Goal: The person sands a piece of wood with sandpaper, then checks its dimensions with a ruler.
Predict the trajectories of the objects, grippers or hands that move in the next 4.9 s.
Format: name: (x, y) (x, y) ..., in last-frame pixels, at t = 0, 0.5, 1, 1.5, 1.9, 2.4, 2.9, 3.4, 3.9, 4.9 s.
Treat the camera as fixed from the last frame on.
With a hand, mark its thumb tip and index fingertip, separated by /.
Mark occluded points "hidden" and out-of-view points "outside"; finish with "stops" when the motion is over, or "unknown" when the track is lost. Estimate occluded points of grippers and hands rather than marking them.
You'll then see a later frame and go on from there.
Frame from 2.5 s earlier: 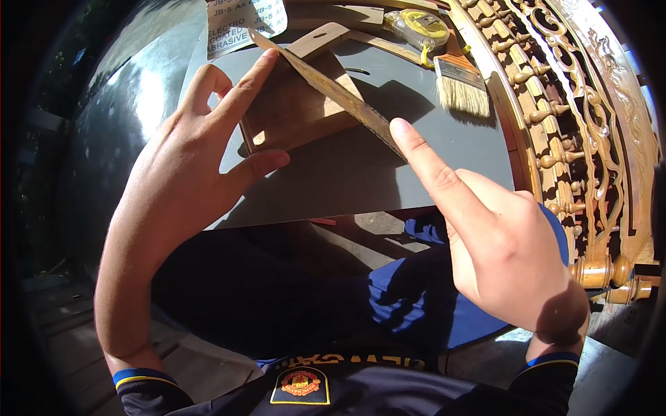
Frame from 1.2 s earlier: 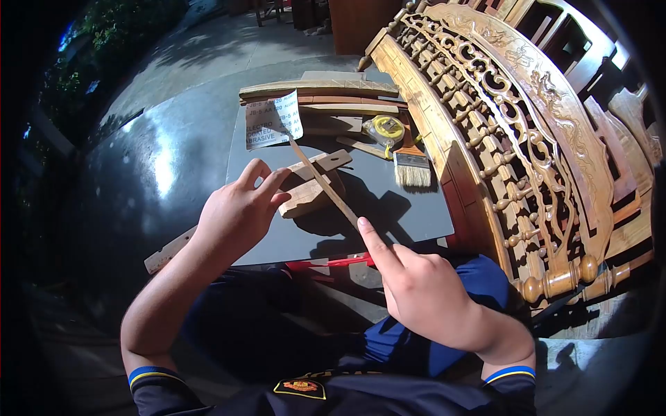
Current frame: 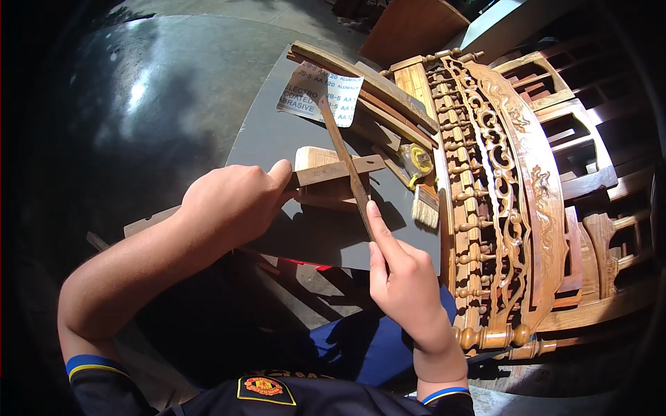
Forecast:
long rusty metal blade: (349, 166) (353, 177) (357, 193) (353, 191) (353, 184) (357, 171) (372, 179) (382, 184) (387, 202) (367, 182)
curved wooden slat with holes: (255, 189) (258, 188) (253, 195) (244, 192) (249, 188) (296, 165) (285, 156) (291, 157) (283, 156) (281, 155)
left hand: (289, 196)/(268, 186) (286, 190)/(265, 182) (286, 199)/(263, 192) (282, 195)/(259, 186) (291, 195)/(266, 181) (338, 173)/(329, 138) (342, 201)/(322, 141) (346, 195)/(324, 147) (346, 192)/(325, 140) (344, 188)/(322, 142)
right hand: (372, 250)/(371, 201) (379, 259)/(373, 214) (380, 265)/(383, 244) (371, 258)/(374, 258) (371, 253)/(374, 243) (383, 258)/(383, 204) (381, 264)/(386, 209) (394, 272)/(394, 215) (413, 277)/(412, 233) (384, 231)/(384, 231)

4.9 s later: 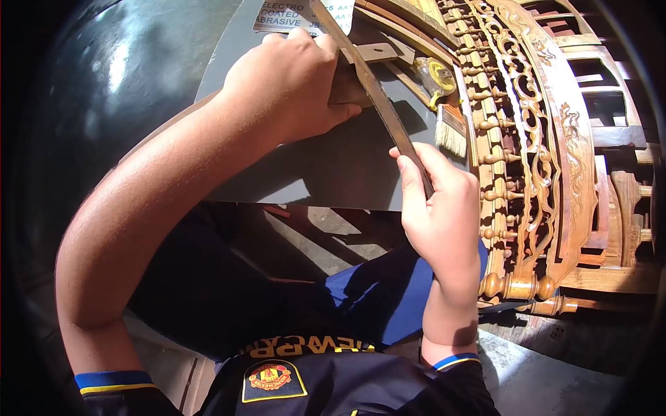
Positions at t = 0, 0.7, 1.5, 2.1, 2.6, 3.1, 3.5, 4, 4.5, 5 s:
long rusty metal blade: (377, 96) (388, 125) (375, 105) (386, 140) (385, 133) (381, 128) (367, 107) (364, 101) (367, 79) (369, 76)
curved wooden slat with holes: (260, 78) (229, 75) (243, 99) (224, 105) (223, 100) (226, 95) (224, 91) (231, 89) (239, 101) (245, 120)
left hand: (347, 108)/(312, 55) (333, 92)/(294, 43) (347, 118)/(311, 63) (342, 117)/(305, 64) (343, 116)/(303, 70) (346, 115)/(305, 66) (342, 110)/(303, 65) (345, 115)/(307, 74) (357, 127)/(325, 80) (351, 117)/(338, 83)
right hand: (404, 160)/(403, 160) (421, 217)/(425, 171) (397, 218)/(405, 163) (423, 254)/(425, 212) (417, 236)/(417, 196) (409, 228)/(409, 185) (399, 196)/(396, 151) (390, 179)/(385, 131) (386, 162)/(388, 115) (389, 175)/(393, 125)

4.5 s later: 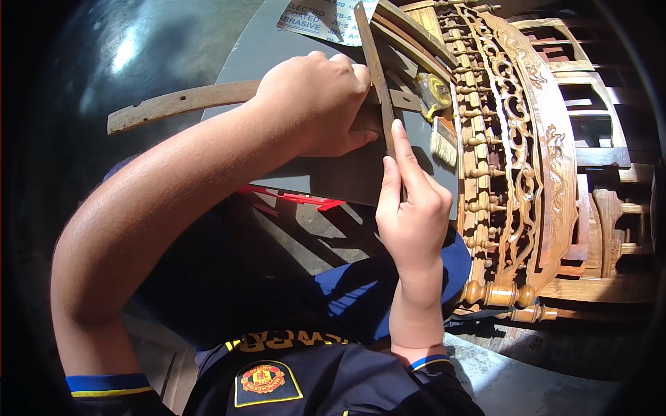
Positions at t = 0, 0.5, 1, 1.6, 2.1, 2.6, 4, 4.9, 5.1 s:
long rusty metal blade: (381, 85) (382, 83) (402, 155) (408, 131) (409, 120) (412, 129) (417, 134) (423, 168) (417, 123)
curved wooden slat with holes: (258, 90) (266, 108) (262, 99) (282, 106) (287, 108) (287, 106) (296, 104) stops
left hand: (364, 128)/(340, 82) (362, 118)/(354, 86) (347, 101)/(348, 82) (367, 119)/(367, 96) (372, 129)/(371, 107) (369, 121)/(372, 101) stops
right hand: (389, 160)/(397, 119) (390, 173)/(399, 128) (410, 251)/(424, 213) (415, 225)/(424, 182) (410, 210)/(421, 166) (408, 224)/(418, 178) (419, 224)/(430, 181) (430, 262)/(443, 222) (415, 215)/(428, 167)

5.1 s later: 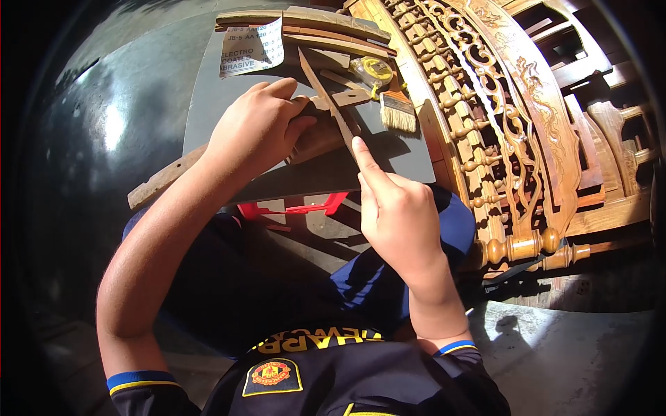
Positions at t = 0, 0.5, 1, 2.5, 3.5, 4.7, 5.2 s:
long rusty metal blade: (333, 107) (337, 109) (340, 110) (343, 103) (340, 105) (362, 146) (361, 144)
curved wooden slat with holes: (241, 130) (245, 130) (248, 125) (257, 118) (252, 121) (241, 126) (240, 127)
right hand: (366, 186)/(356, 140) (373, 190)/(364, 141) (373, 186)/(365, 142) (366, 183)/(363, 138) (373, 179)/(364, 135) (410, 239)/(400, 191) (409, 232)/(398, 189)

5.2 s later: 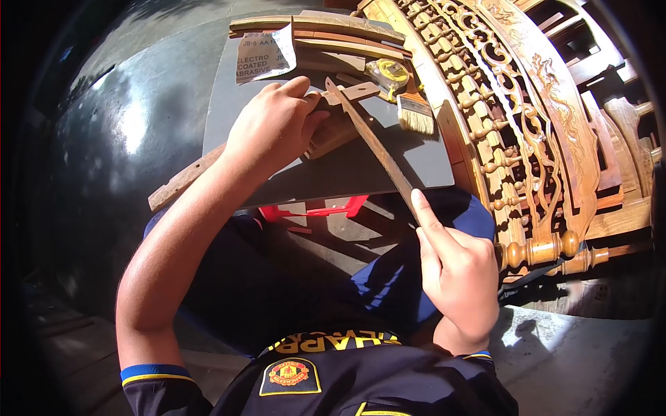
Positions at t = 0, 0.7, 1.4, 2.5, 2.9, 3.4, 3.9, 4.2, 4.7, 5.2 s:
long rusty metal blade: (377, 148) (352, 108) (373, 136) (361, 108) (393, 153) (392, 149) (409, 153) (360, 100) stops
curved wooden slat with holes: (257, 132) (261, 129) (266, 124) (272, 118) (270, 123) (270, 122) (277, 119) (282, 114) (275, 119) (267, 125)
right hand: (426, 236)/(414, 193) (389, 187)/(379, 141) (409, 225)/(399, 174) (398, 180)/(381, 137) (439, 255)/(432, 205) (429, 250)/(423, 197) (435, 247)/(428, 193) (385, 178)/(379, 129) (392, 180)/(382, 131) (394, 185)/(383, 136)

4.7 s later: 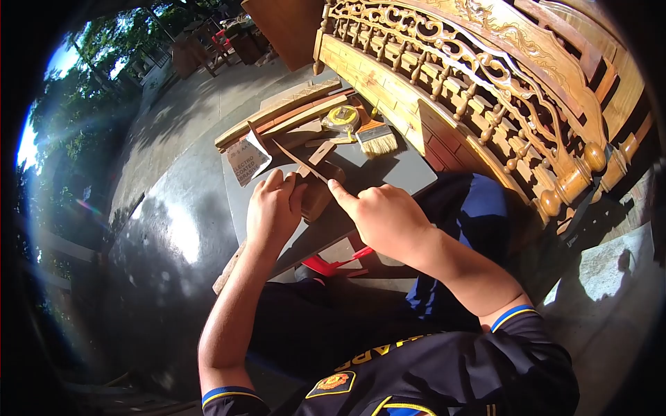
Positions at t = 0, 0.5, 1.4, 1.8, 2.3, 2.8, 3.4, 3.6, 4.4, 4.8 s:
long rusty metal blade: (308, 168) (308, 169) (300, 171) (309, 176) (305, 175) (308, 177) (299, 171) (324, 185) (311, 181) (304, 179)
curved wooden slat with holes: (271, 205) (268, 211) (267, 220) stops
right hand: (364, 209)/(338, 177) (367, 212)/(339, 181) (354, 199)/(326, 180) (362, 208)/(336, 187) (354, 206)/(328, 187) (360, 203)/(334, 184) (343, 198)/(321, 180) (387, 215)/(353, 193) (366, 207)/(340, 188) (354, 204)/(330, 186)

